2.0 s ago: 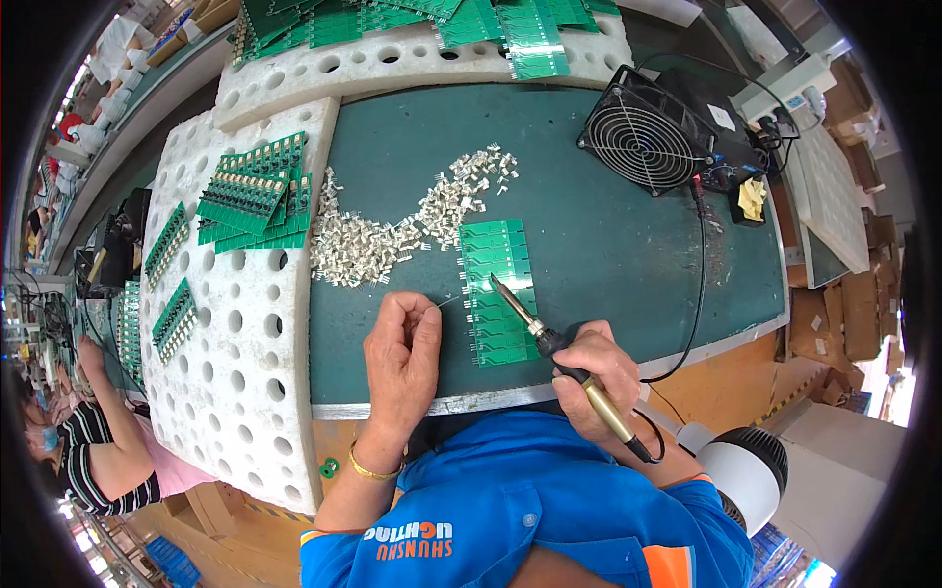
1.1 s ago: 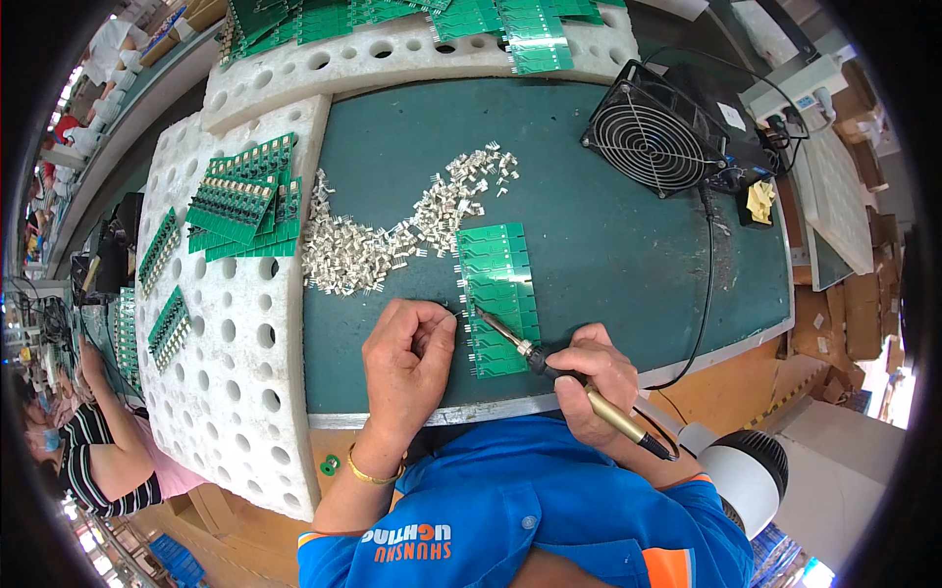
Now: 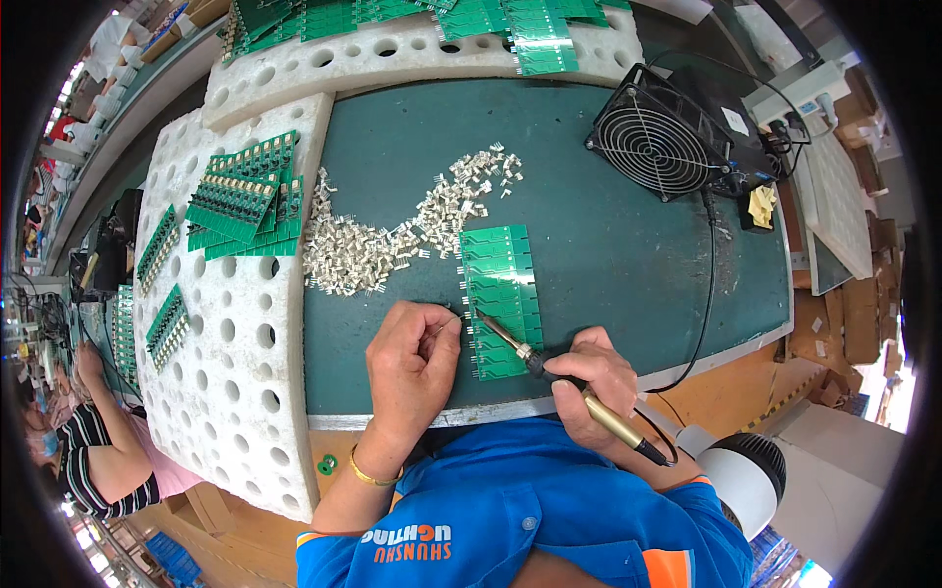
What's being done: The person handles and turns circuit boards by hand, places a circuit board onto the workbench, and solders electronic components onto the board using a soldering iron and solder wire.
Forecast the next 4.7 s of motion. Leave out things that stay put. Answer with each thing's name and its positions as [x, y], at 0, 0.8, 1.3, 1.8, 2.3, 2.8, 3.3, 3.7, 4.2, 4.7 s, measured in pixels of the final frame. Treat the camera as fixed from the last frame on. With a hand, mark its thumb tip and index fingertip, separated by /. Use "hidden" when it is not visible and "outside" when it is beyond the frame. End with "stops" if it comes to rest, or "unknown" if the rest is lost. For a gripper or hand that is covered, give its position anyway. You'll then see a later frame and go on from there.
soldering iron: [559, 376] [553, 383] [547, 391] [543, 392] [538, 395] [536, 394] [546, 392] [547, 385] [556, 384] [572, 377]
right hand: [547, 383]/[553, 362] [540, 391]/[548, 371] [533, 401]/[543, 377] [526, 411]/[539, 382] [519, 422]/[536, 385] [514, 427]/[532, 389] [526, 420]/[543, 382] [529, 404]/[543, 377] [545, 399]/[556, 376] [570, 405]/[574, 366]

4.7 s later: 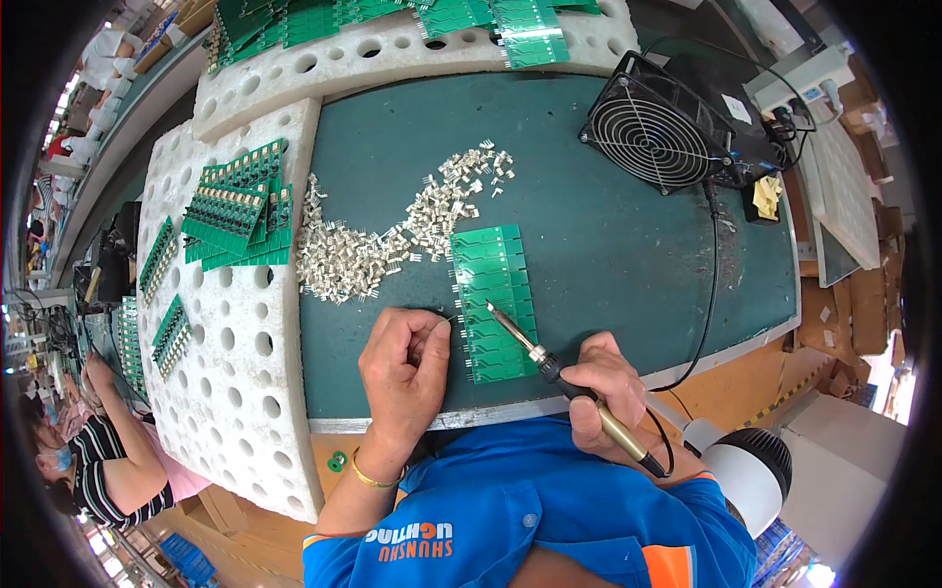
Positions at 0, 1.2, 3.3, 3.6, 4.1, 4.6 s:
soldering iron: [567, 381] [559, 392] [550, 395] [547, 400] [537, 409] [533, 414]
thin solder wire: [449, 319] [454, 331] hidden [458, 333] stops
right hand: [564, 409]/[569, 369] [549, 397]/[556, 381] [542, 402]/[550, 389] [541, 406]/[547, 392] [521, 430]/[534, 403] [512, 442]/[528, 409]

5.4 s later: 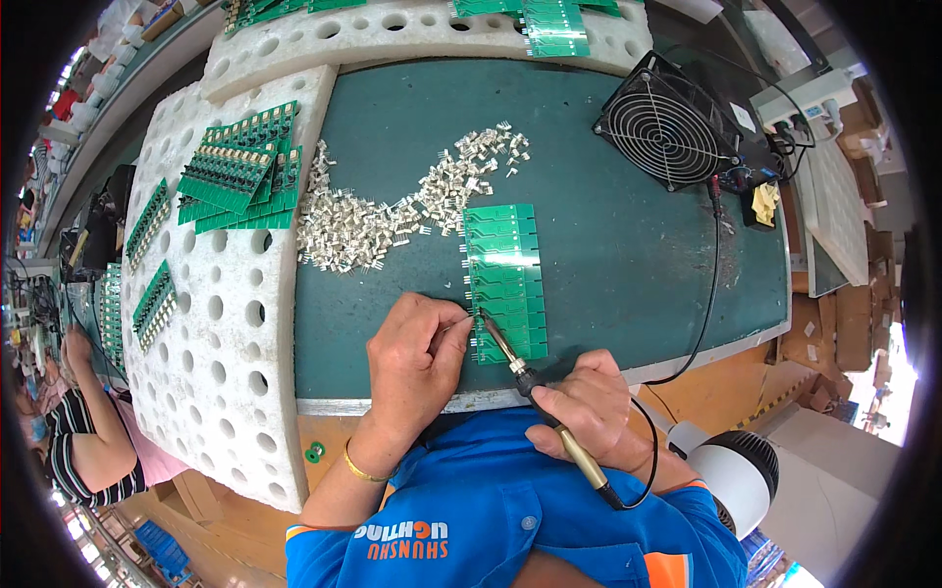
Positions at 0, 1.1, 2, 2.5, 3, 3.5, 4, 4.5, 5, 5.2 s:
soldering iron: [539, 397] [543, 399] [546, 389] [556, 389] [551, 343] [539, 339] [540, 339] [565, 363] [561, 379] [559, 378]
thin solder wire: hidden [460, 310] [455, 305] [455, 304] [435, 298] [440, 299] [455, 308] stops
right hand: [516, 428]/[535, 391] [518, 438]/[540, 397] [527, 420]/[545, 382] [542, 411]/[556, 380] [517, 389]/[534, 362] [512, 371]/[518, 347] [513, 367]/[525, 349] [541, 409]/[554, 373] [554, 414]/[551, 381] [551, 415]/[549, 383]

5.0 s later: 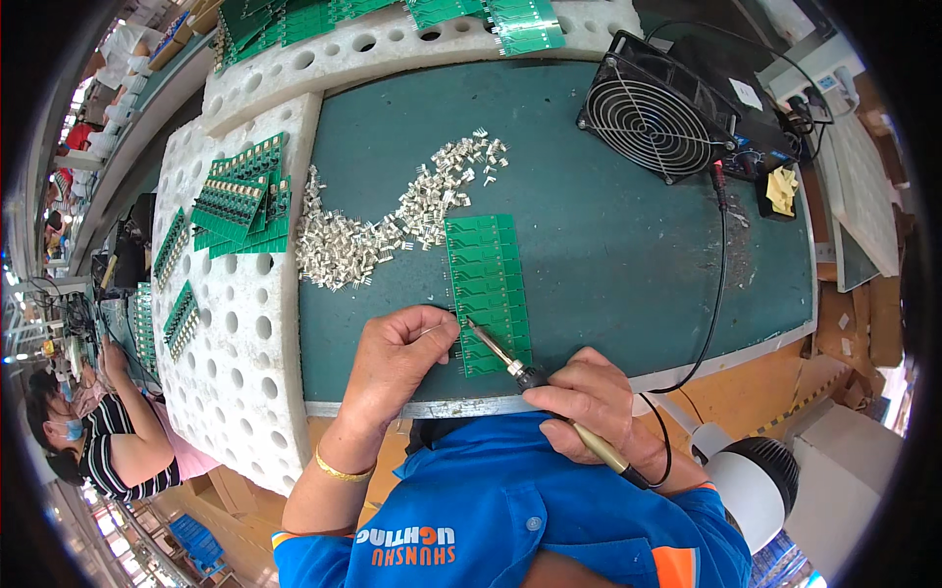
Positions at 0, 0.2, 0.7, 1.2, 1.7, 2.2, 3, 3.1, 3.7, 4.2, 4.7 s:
soldering iron: [542, 391] [540, 390] [541, 391] [542, 390] [540, 390] [576, 380] [546, 337] [545, 339] [541, 350] [547, 357] [570, 398]
thin solder wire: [447, 323] [448, 322] [450, 322] [450, 321] [449, 323] [441, 326] [455, 330] [454, 331] [421, 344] [434, 354] [448, 340]
left hand: [454, 323]/[459, 330] [456, 324]/[460, 330] [457, 325]/[460, 330] [458, 324]/[460, 324] [458, 324]/[459, 327] [459, 327]/[461, 325] [467, 330]/[475, 321] [465, 332]/[473, 323] [425, 359]/[421, 354] [426, 362]/[432, 363] [440, 345]/[430, 354]
right hand: [534, 426]/[529, 393] [531, 426]/[528, 395] [531, 427]/[529, 392] [534, 423]/[529, 392] [533, 419]/[528, 393] [559, 415]/[558, 383] [522, 373]/[526, 342] [521, 377]/[524, 347] [517, 384]/[520, 356] [520, 394]/[527, 366] [562, 417]/[568, 396]

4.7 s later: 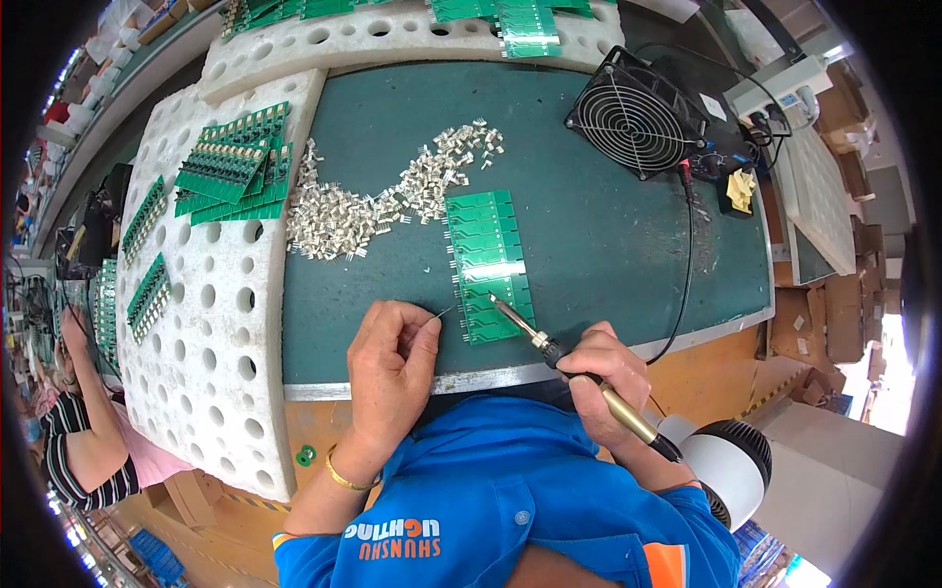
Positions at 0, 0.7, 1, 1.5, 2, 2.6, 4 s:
soldering iron: [567, 363] [558, 360] [556, 358] [554, 359] [551, 361] [545, 369] [536, 385]
right hand: [560, 383]/[566, 360] [549, 363]/[552, 351] [551, 362]/[549, 346] [547, 362]/[548, 346] [542, 364]/[544, 353] [536, 374]/[540, 363] [522, 406]/[529, 379]

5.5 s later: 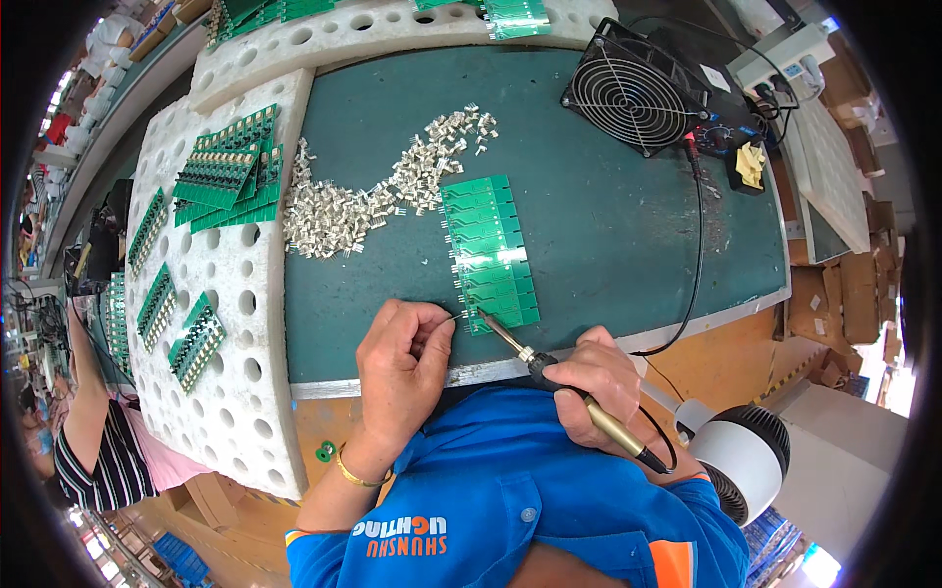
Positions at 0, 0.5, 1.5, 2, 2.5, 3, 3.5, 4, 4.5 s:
soldering iron: [558, 381] [560, 387] [557, 385] [556, 385] [552, 390] [548, 393] [561, 393] [555, 375] [530, 325]
thin solder wire: hidden [456, 327] [460, 328] [460, 329] [463, 329] [465, 331] [457, 325] [458, 315] [442, 306]
right hand: [547, 391]/[551, 374] [551, 398]/[555, 382] [549, 391]/[550, 380] [547, 392]/[550, 380] [543, 396]/[544, 386] [540, 402]/[541, 389] [554, 402]/[556, 385] [547, 385]/[551, 369] [501, 373]/[510, 337]

